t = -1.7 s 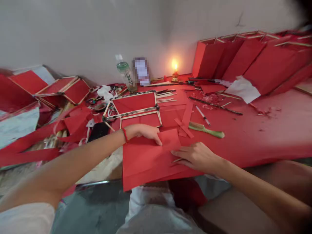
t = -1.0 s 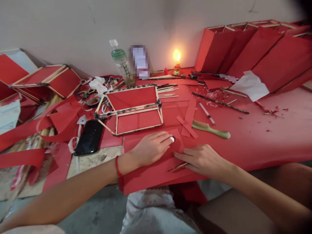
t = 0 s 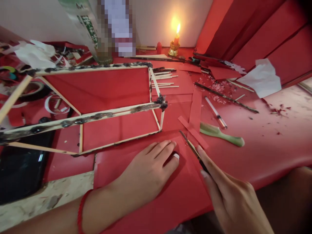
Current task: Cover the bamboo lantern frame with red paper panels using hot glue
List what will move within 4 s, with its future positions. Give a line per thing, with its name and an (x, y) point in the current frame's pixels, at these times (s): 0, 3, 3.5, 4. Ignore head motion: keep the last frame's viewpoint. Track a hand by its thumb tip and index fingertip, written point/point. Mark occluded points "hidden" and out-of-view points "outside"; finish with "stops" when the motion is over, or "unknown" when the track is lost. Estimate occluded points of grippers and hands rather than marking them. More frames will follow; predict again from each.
craft knife with yellow handle: (197, 156) hidden hidden (196, 164)

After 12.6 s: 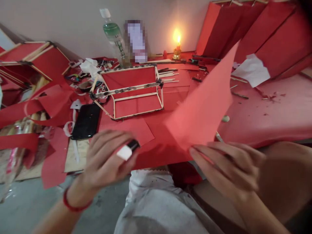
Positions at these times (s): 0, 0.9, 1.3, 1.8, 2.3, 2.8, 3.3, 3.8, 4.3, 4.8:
red paper panel with creased edge: (205, 107) (178, 123) (179, 120) (179, 120) (180, 120) (183, 120) (185, 121) (188, 122) (188, 122) (185, 123)
left hand: (133, 150)/(134, 152) (164, 149)/(166, 147) (163, 138)/(159, 140) (161, 138)/(158, 138) (187, 162)/(183, 148) (184, 159)/(181, 146) (184, 162)/(183, 146) (179, 161)/(182, 148) (178, 159)/(175, 143) (183, 159)/(178, 142)
right hand: (200, 157)/(188, 156) (198, 144)/(196, 146) (197, 139)/(199, 143) (199, 139)/(201, 141) (202, 138)/(201, 141) (203, 142)/(204, 141) (205, 144)/(204, 138) (184, 158)/(183, 142) (204, 161)/(201, 149) (202, 146)/(199, 143)

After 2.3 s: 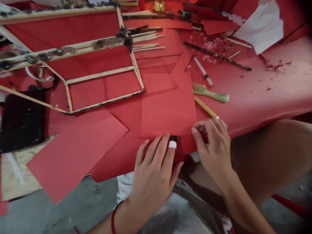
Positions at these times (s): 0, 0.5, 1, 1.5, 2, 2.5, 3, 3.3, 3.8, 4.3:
red paper panel with creased edge: (168, 105) (173, 105) (176, 105) (179, 107) (181, 107) (179, 109) (169, 100) (171, 99) (171, 91) (171, 92)
left hand: (180, 159)/(175, 142) (175, 155)/(172, 140) (176, 157)/(173, 140) (169, 158)/(172, 142) (168, 155)/(164, 137) (175, 157)/(167, 137) (181, 129)/(184, 132) (182, 125)/(184, 127) (177, 120)/(172, 121) (176, 120)/(174, 115)
right hand: (197, 128)/(196, 132) (199, 132)/(200, 132) (201, 135)/(200, 128) (176, 156)/(173, 137) (200, 155)/(197, 142) (198, 138)/(194, 135) (198, 126)/(190, 128) (198, 121)/(192, 124) (196, 117)/(197, 121) (197, 118)/(200, 122)

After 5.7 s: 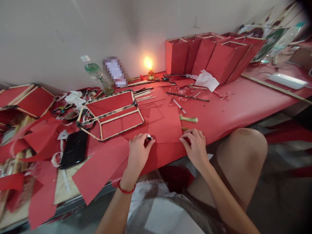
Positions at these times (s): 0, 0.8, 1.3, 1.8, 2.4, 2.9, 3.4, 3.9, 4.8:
red paper panel with creased edge: (165, 125) (165, 125) (168, 124) (168, 124) (168, 124) (166, 126) (165, 127) (166, 128) (169, 136)
left hand: (152, 140)/(150, 140) (152, 139)/(149, 142) (176, 151)/(175, 142) (178, 155)/(176, 144) (178, 157)/(175, 146) (179, 158)/(176, 146) (158, 157)/(156, 145) (154, 158)/(149, 145) (154, 163)/(155, 162)
right hand: (182, 136)/(182, 140) (182, 140)/(183, 142) (183, 138)/(183, 141) (184, 138)/(184, 142) (183, 138)/(183, 142) (183, 138)/(185, 141) (184, 140)/(182, 136) (161, 155)/(159, 142) (166, 163)/(161, 160)

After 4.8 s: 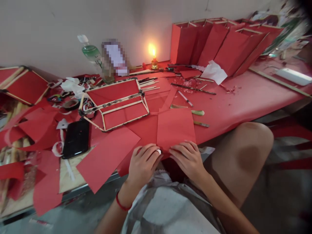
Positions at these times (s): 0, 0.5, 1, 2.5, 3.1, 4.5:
red paper panel with creased edge: (175, 128) (173, 133) (158, 138) (180, 148) (170, 199) (179, 196)
left hand: (160, 154)/(161, 153) (171, 160)/(169, 162) (140, 155)/(139, 159) (146, 164)/(143, 140) (177, 165)/(164, 141) (169, 151)/(165, 148)
right hand: (172, 154)/(167, 151) (177, 158)/(175, 161) (217, 144)/(218, 149) (209, 142)/(205, 141) (178, 155)/(175, 161) (175, 148)/(183, 162)

